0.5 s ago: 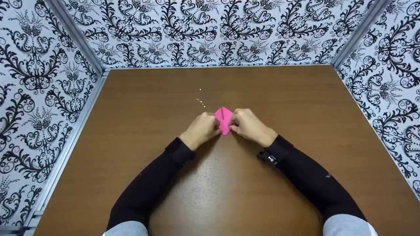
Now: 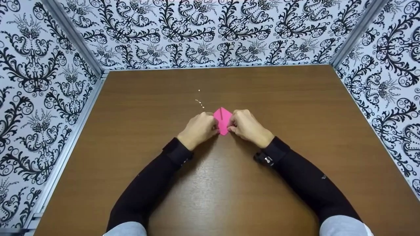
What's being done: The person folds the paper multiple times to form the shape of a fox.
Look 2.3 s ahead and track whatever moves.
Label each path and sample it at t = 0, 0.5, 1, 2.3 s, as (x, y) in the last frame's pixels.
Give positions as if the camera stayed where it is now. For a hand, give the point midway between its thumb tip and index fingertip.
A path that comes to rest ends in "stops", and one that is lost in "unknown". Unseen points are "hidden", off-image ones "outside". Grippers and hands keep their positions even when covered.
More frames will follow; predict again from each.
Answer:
left hand: (219, 132) (222, 132) (224, 133) (206, 124)

